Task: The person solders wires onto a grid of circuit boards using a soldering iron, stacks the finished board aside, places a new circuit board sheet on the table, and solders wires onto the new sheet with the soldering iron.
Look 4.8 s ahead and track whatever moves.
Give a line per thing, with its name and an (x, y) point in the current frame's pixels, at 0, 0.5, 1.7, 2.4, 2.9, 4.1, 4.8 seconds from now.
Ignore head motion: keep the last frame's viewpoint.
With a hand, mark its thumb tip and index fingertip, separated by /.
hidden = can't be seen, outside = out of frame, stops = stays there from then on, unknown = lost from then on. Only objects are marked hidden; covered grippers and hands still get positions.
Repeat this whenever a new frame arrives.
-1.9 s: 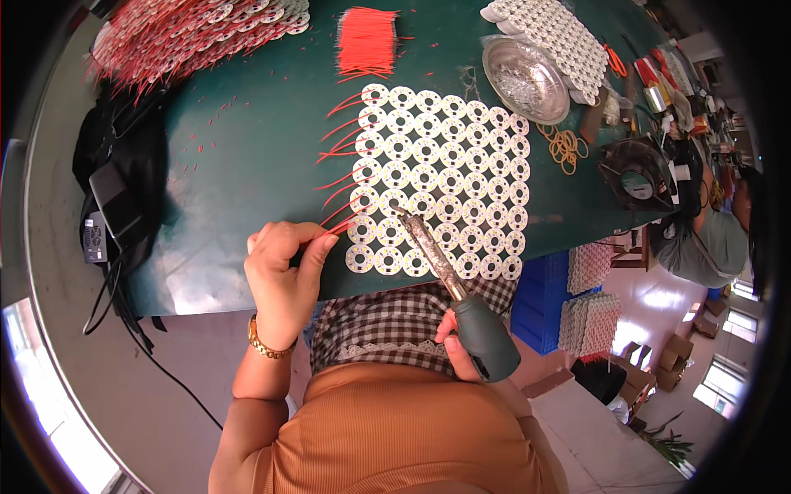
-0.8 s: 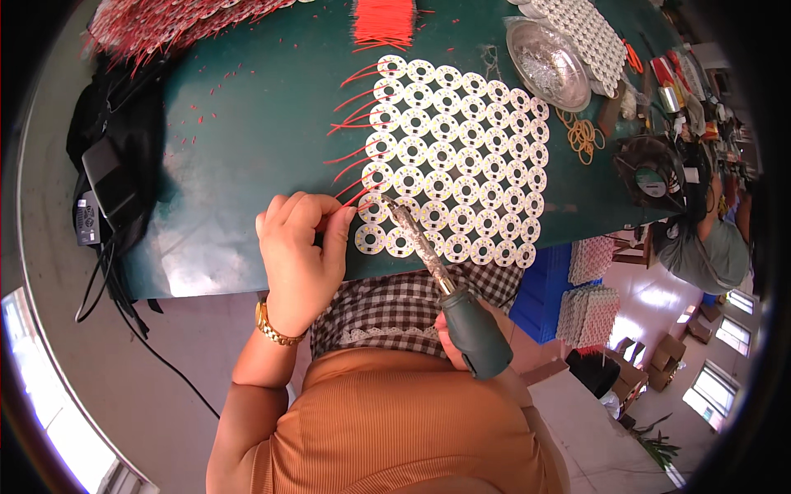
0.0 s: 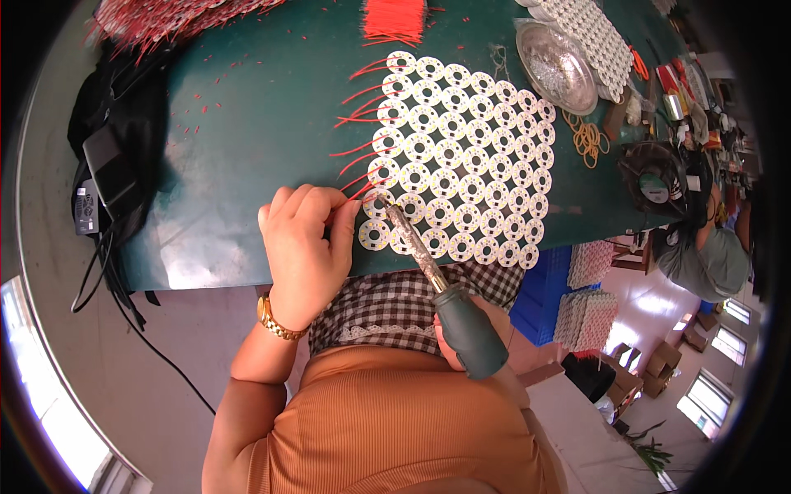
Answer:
soldering iron with dark green handle: (444, 290) (494, 290) (467, 299) (455, 282) (469, 291) (451, 308) (481, 314)
small bunch of red wires: (357, 195) (354, 207) (369, 209) (341, 198) (352, 214) (357, 229) (358, 246)
left hand: (350, 205)/(343, 211) (350, 215)/(341, 223) (359, 220)/(353, 226) (336, 209)/(331, 207) (342, 226)/(336, 218) (340, 233)/(336, 240) (345, 249)/(335, 260)
right hand: (443, 310)/(442, 317) (471, 328)/(469, 314) (455, 322)/(461, 321) (448, 323)/(448, 319) (450, 330)/(453, 317) (473, 325)/(475, 329) (457, 346)/(457, 334)

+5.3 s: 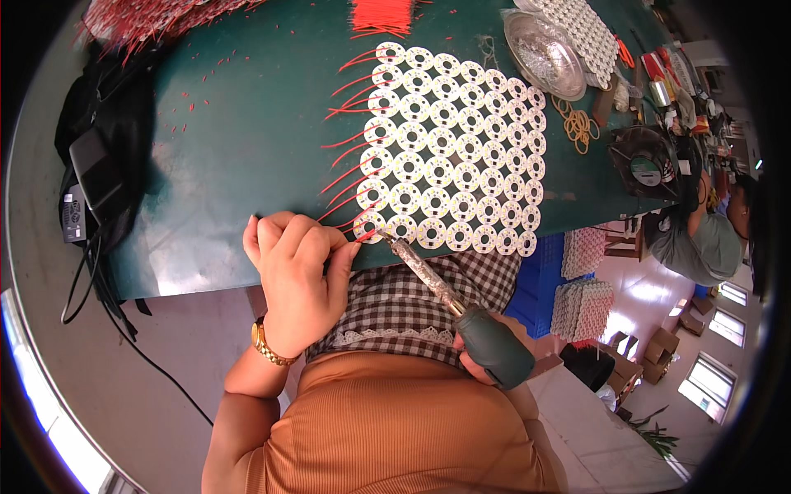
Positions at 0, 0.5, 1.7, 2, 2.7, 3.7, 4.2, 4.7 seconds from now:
soldering iron with dark green handle: (462, 314) (458, 312) (463, 315) (463, 316) (462, 316) (470, 323) (461, 325) (491, 296)
small bunch of red wires: (363, 238) (362, 238) (378, 229) (379, 232) (383, 232) (388, 245) (388, 244) (368, 252)
left hand: (344, 243)/(337, 250) (349, 243)/(337, 248) (361, 235)/(355, 239) (361, 236)/(358, 242) (373, 237)/(365, 239) (373, 255)/(366, 254) (370, 253)/(365, 253) (347, 208)/(340, 209)
right hand: (460, 339)/(461, 336) (454, 333)/(458, 335) (461, 316)/(473, 345) (463, 324)/(474, 352) (457, 324)/(467, 347) (468, 339)/(469, 344) (458, 340)/(460, 339) (471, 314)/(476, 314)

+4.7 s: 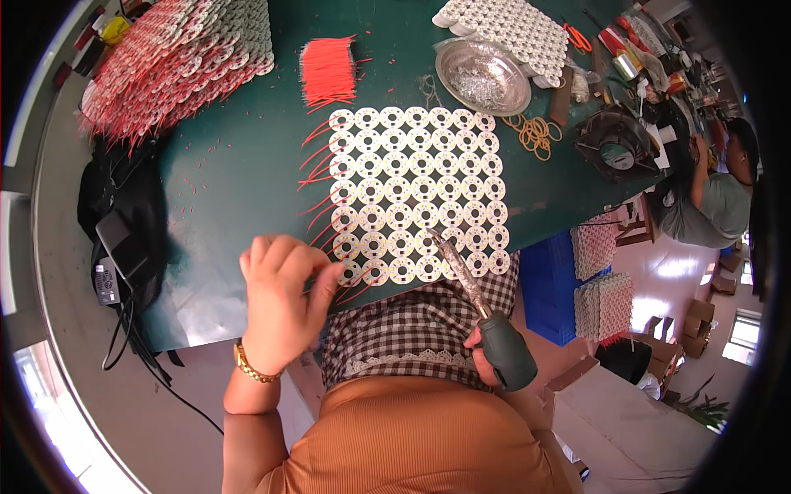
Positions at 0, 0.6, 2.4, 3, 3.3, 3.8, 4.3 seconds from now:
soldering iron with dark green handle: (487, 315) (480, 301) (467, 303) (448, 317) (450, 319) (474, 317) (464, 319)
left hand: (328, 260)/(320, 262) (327, 90)/(330, 87) (352, 255)/(346, 259) (350, 257)/(347, 257) (352, 255)/(348, 256) (354, 252)/(350, 255) (365, 261)/(358, 264)
right hand: (471, 334)/(475, 334) (467, 331)/(465, 325) (457, 346)/(455, 327) (440, 363)/(446, 339) (443, 359)/(451, 337) (464, 332)/(476, 325) (485, 337)/(499, 336)

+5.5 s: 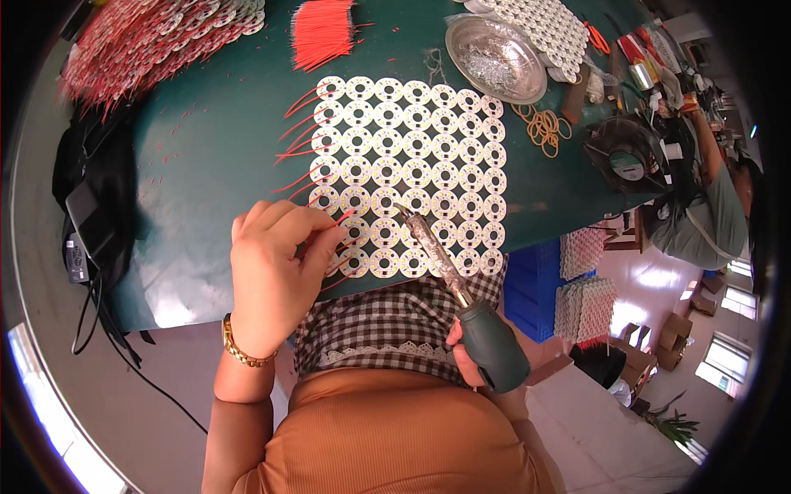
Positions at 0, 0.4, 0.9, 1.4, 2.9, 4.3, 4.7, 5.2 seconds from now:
soldering iron with dark green handle: (467, 303) (454, 285) (446, 286) (445, 284) (458, 276) (439, 281) (455, 270) (449, 257)
small bunch of red wires: (342, 219) (349, 205) (343, 210) (350, 209) (348, 200) (348, 201) (352, 189) (358, 173)
left hand: (339, 237)/(328, 235) (342, 214)/(328, 217) (337, 220)/(326, 223) (341, 219)/(333, 220) (338, 207)/(330, 209) (337, 203)/(328, 206) (297, 203)/(287, 203) (346, 176)/(335, 178)
right hand: (452, 329)/(457, 340) (450, 311)/(448, 324) (443, 337)/(443, 322) (441, 328)/(441, 324) (449, 326)/(448, 292) (433, 308)/(432, 310) (443, 312)/(441, 284) (434, 311)/(440, 285)

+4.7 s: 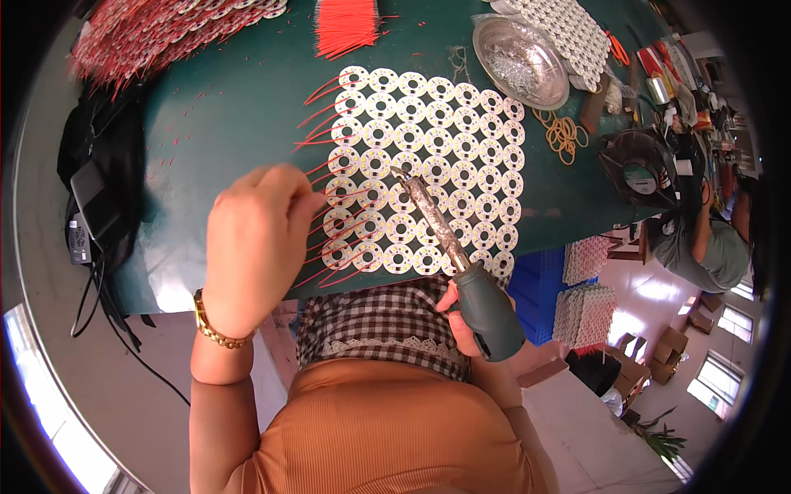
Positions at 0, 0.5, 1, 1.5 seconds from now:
soldering iron with dark green handle: (463, 268) (458, 255) (453, 254) (472, 251)
small bunch of red wires: (367, 181) (373, 166) (375, 164) hidden
left hand: (310, 193)/(300, 192) (361, 168)/(349, 169) stops
right hand: (449, 309)/(448, 282) (441, 308)/(448, 282) (443, 304)/(445, 301) (443, 313)/(452, 274)

